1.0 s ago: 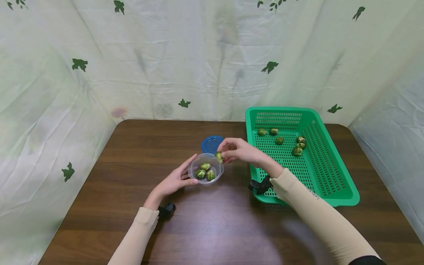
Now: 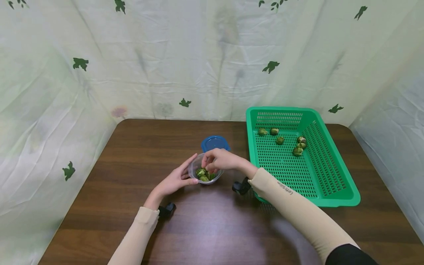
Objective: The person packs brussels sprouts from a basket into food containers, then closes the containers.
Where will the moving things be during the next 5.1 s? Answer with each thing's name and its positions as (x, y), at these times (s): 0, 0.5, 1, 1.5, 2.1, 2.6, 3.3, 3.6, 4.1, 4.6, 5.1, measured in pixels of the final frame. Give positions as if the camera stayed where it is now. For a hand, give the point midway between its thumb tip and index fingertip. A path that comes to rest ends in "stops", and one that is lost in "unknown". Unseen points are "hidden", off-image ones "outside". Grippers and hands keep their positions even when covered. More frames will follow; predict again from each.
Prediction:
right hand: (199, 168) (205, 160) (217, 152) (233, 144) (251, 136) (266, 132) (276, 132) (275, 135) (274, 138) (273, 140) (274, 136)

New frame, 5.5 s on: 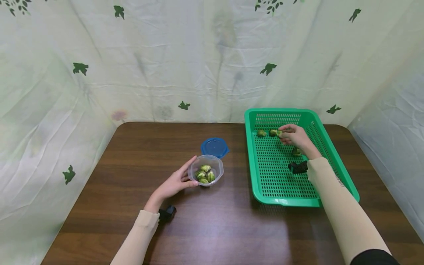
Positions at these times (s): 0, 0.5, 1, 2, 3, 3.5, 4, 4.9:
green brussels sprout: (280, 134) (275, 131) (262, 132) (227, 144) (213, 156) (210, 162) (212, 166) (212, 166)
right hand: (273, 131) (269, 129) (255, 129) (220, 143) (206, 156) (205, 162) (205, 165) (215, 149)

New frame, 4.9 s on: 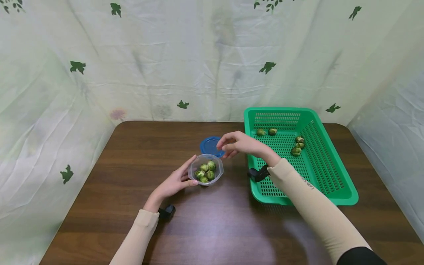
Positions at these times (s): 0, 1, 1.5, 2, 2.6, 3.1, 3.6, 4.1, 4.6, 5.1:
pale green brussels sprout: (296, 151) (296, 151) (296, 151) (296, 151) (296, 151) (295, 152) (293, 151) (292, 149) (290, 153) (287, 145)
right hand: (214, 148) (255, 132) (273, 132) (285, 137) (289, 143) (288, 145) (287, 146) (286, 147) (283, 150) (281, 143)

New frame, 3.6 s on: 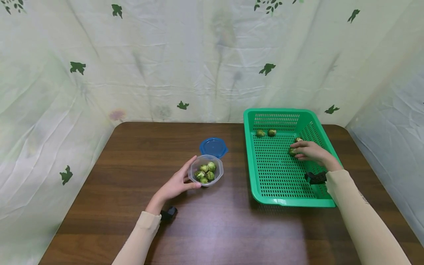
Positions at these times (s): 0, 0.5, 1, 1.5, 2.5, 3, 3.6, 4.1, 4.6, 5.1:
pale green brussels sprout: (293, 152) (292, 150) (289, 153) (287, 146) (263, 142) (244, 145) (223, 152) (212, 156) (205, 163) (198, 167)
right hand: (287, 147) (286, 148) (282, 151) (280, 144) (256, 141) (237, 144) (216, 150) (205, 155) (200, 160) (199, 162)

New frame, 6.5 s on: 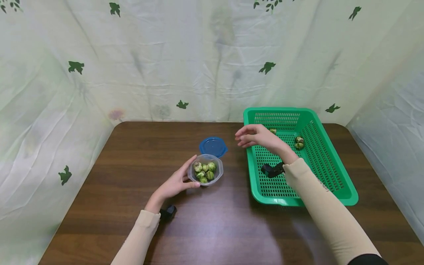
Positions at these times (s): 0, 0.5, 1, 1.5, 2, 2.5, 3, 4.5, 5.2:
dark green brussels sprout: (273, 131) (273, 131) (273, 131) (273, 131) (273, 131) (273, 131) (272, 134) (273, 125) (264, 127)
right hand: (232, 138) (249, 130) (263, 126) (267, 129) (267, 131) (267, 132) (267, 133) (269, 123) (259, 125)

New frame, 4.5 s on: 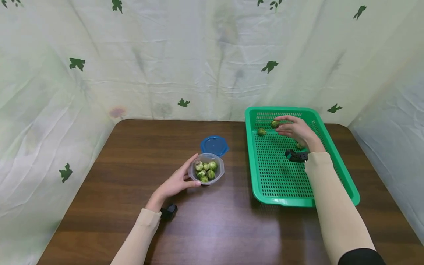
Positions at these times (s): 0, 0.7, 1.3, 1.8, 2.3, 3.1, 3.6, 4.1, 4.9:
dark green brussels sprout: (275, 124) (266, 126) (252, 138) (234, 145) (216, 155) (201, 173) stops
right hand: (271, 123) (261, 124) (248, 135) (228, 142) (210, 153) (198, 168) (201, 162) (213, 148) (238, 130)

